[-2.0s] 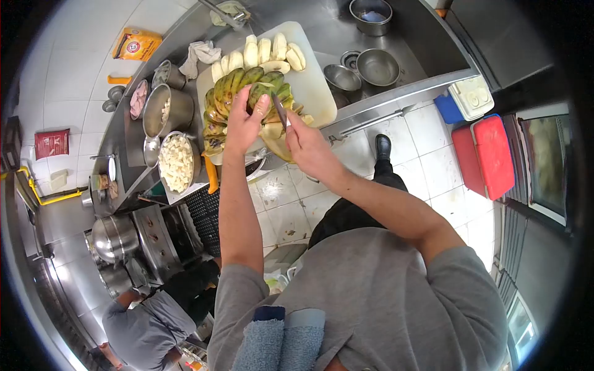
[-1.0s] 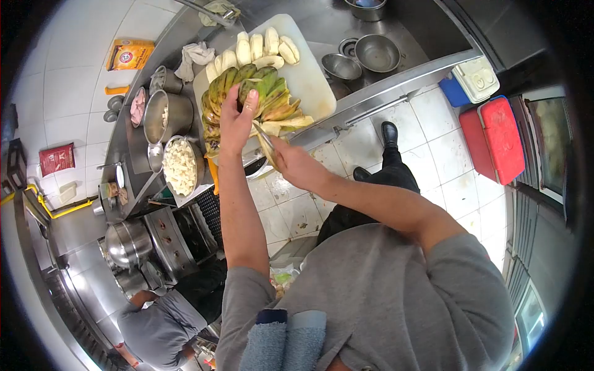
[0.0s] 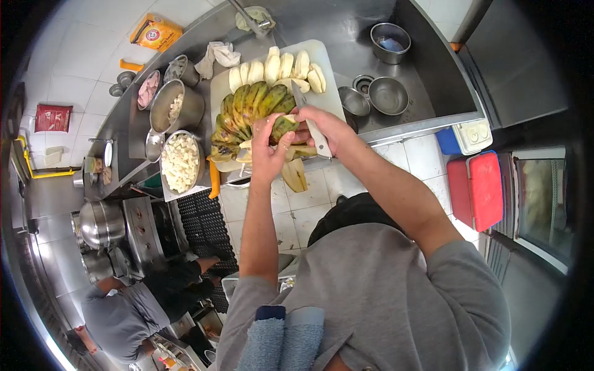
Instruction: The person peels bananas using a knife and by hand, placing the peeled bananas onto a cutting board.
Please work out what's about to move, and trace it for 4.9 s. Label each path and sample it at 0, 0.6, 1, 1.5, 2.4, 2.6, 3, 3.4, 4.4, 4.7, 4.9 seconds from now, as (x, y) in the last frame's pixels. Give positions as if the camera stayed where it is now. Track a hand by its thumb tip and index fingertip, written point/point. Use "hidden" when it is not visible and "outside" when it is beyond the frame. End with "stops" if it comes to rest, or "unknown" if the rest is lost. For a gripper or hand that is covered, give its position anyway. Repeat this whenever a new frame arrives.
white-handled knife: (306, 116) (309, 116) (308, 111) (299, 100) (297, 101) (298, 105) (294, 111) (301, 108) (291, 116) (294, 118) (297, 114)
short thick banana: (283, 127) (283, 125) (278, 121) (276, 118) (279, 116) (275, 116) (276, 117) (282, 119) (265, 142) (254, 145) (252, 143)
left hand: (289, 133)/(281, 114) (289, 131)/(278, 114) (285, 124)/(274, 109) (281, 121)/(272, 107) (284, 121)/(274, 108) (278, 119)/(269, 106) (279, 120)/(270, 107) (285, 124)/(274, 110) (272, 139)/(260, 136) (251, 144)/(242, 140) (241, 144)/(236, 140)
right hand: (297, 116)/(291, 116) (300, 122)/(291, 121) (291, 116)/(288, 115) (287, 119)/(286, 113) (285, 120)/(288, 106) (285, 120)/(289, 108) (285, 127)/(289, 117) (291, 129)/(291, 118) (278, 135)/(281, 126) (280, 135)/(283, 124) (282, 139)/(286, 125)

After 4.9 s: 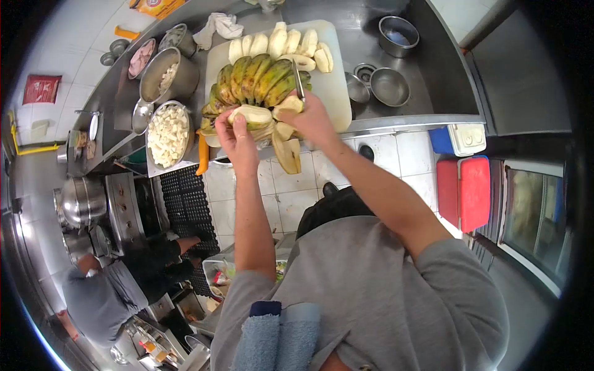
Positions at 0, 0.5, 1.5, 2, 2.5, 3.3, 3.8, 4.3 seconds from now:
white-handled knife: (301, 90) (260, 87) (235, 108) (230, 111) (246, 108) (244, 117) (236, 113) (237, 117)
short thick banana: (251, 116) (255, 117) (248, 121) (247, 126) (249, 126) (246, 130) (242, 120) (244, 123)
left hand: (238, 116)/(233, 111) (260, 124)/(235, 111) (256, 128)/(237, 116) (256, 135)/(234, 122) (254, 133)/(233, 123) (255, 121)/(234, 127) (257, 116)/(222, 126) (256, 117)/(228, 129)
right hand: (283, 115)/(288, 101) (255, 105)/(246, 95) (247, 113)/(246, 108) (248, 116)/(239, 113) (263, 114)/(253, 110) (258, 124)/(239, 122) (259, 121)/(256, 107) (259, 128)/(242, 121)

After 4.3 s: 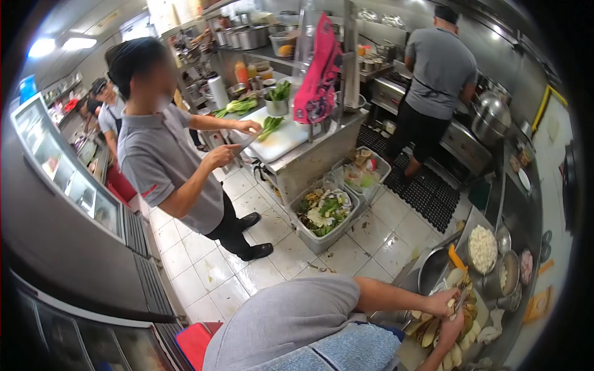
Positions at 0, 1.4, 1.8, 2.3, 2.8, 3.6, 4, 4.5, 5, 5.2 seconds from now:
white-handled knife: (459, 304) (463, 297) (467, 315) (461, 305) (462, 306) (463, 316) stops
left hand: (448, 312)/(458, 293) (441, 306)/(448, 300) (442, 305)/(449, 300) (447, 303)/(453, 301) (451, 305)/(456, 300) (454, 299)/(458, 300) (452, 315)/(458, 306) (448, 312)/(461, 301) (454, 306)/(461, 299) (451, 308)/(460, 302)
right hand: (445, 310)/(454, 304) (452, 303)/(457, 302) (458, 310)/(467, 310) (446, 310)/(457, 308) (451, 310)/(460, 308) (459, 310)/(467, 307) (460, 314)/(466, 310) (462, 308)/(467, 307) stops

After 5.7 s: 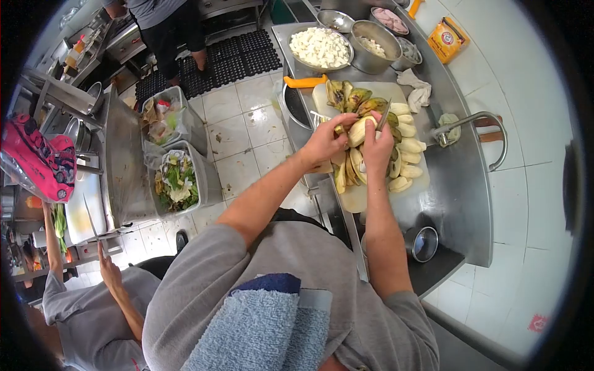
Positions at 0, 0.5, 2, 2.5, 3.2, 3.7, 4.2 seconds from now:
white-handled knife: (381, 126) (380, 136) (377, 140) (375, 134) (380, 136) (386, 145) (376, 146)
short thick banana: (361, 130) (359, 133) (363, 135) (362, 132) (364, 134) (367, 141) (367, 149)
left hand: (346, 137)/(354, 116) (356, 128)/(364, 119) (358, 138)/(359, 127) (353, 140)/(351, 129) (350, 142)/(343, 130) (347, 142)/(341, 131) (353, 141)/(348, 128)
right hand: (369, 121)/(372, 113) (359, 132)/(368, 123) (358, 144)/(368, 129) (358, 137)/(367, 123) (362, 134)/(370, 125) (366, 141)/(379, 131) (362, 152)/(372, 144)

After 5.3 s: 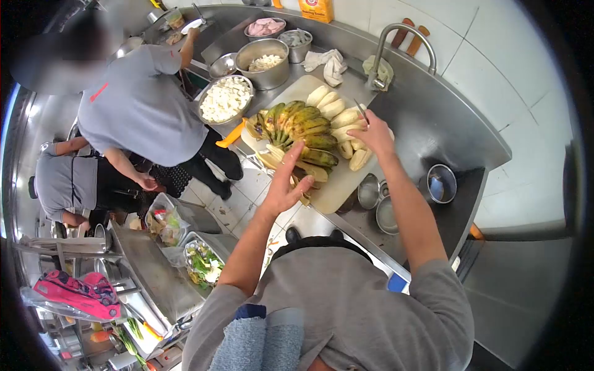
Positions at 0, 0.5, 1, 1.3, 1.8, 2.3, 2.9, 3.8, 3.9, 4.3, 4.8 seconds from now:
white-handled knife: (365, 117) (362, 124) (353, 172) (339, 175) (324, 163) (320, 149) (336, 148) (354, 131) (364, 126) (355, 143) (350, 153)
short thick banana: (320, 141) (320, 141) (324, 144) (313, 151) (316, 148) (309, 145) (307, 150) (277, 165) (275, 165) (303, 165) (303, 165)
left hand: (310, 177)/(303, 144) (315, 146)/(315, 135) (321, 172)/(325, 152) (311, 161)/(313, 142) (310, 157)/(310, 139) (307, 154)/(309, 137) (309, 161)/(310, 139) (301, 163)/(292, 148) (300, 169)/(292, 152) (331, 177)/(326, 142) (246, 179)/(236, 168)
right hand: (350, 131)/(360, 119) (347, 111)/(343, 117) (358, 167)/(349, 163) (343, 171)/(335, 163) (324, 171)/(333, 153) (322, 154)/(325, 147) (323, 158)/(325, 146) (339, 131)/(337, 138) (351, 129)/(350, 135) (341, 152)/(339, 143) (338, 160)/(333, 147)

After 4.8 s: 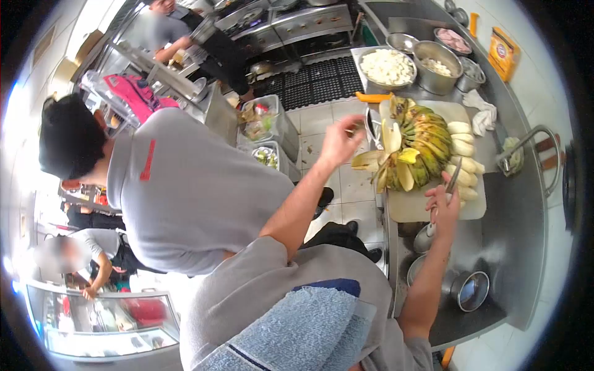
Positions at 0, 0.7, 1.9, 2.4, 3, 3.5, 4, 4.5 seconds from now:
white-handled knife: (450, 189) (438, 207) (422, 167) (417, 160) (415, 159) (406, 159) (406, 159) (401, 186)
short thick banana: (402, 162) (411, 176) (431, 146) stops
left hand: (363, 134)/(363, 119) (416, 168)/(425, 161) (438, 145)/(441, 148) (439, 145)/(443, 149) (439, 145)/(443, 151) (440, 145)/(443, 150) (439, 145)/(441, 152) (438, 140)/(442, 146)
right hand: (439, 185)/(442, 173) (438, 205)/(437, 197) (418, 167)/(421, 164) (411, 162)/(417, 162) (405, 163)/(412, 162) (396, 163)/(404, 162) (388, 163)/(402, 162) (394, 177)/(397, 176)

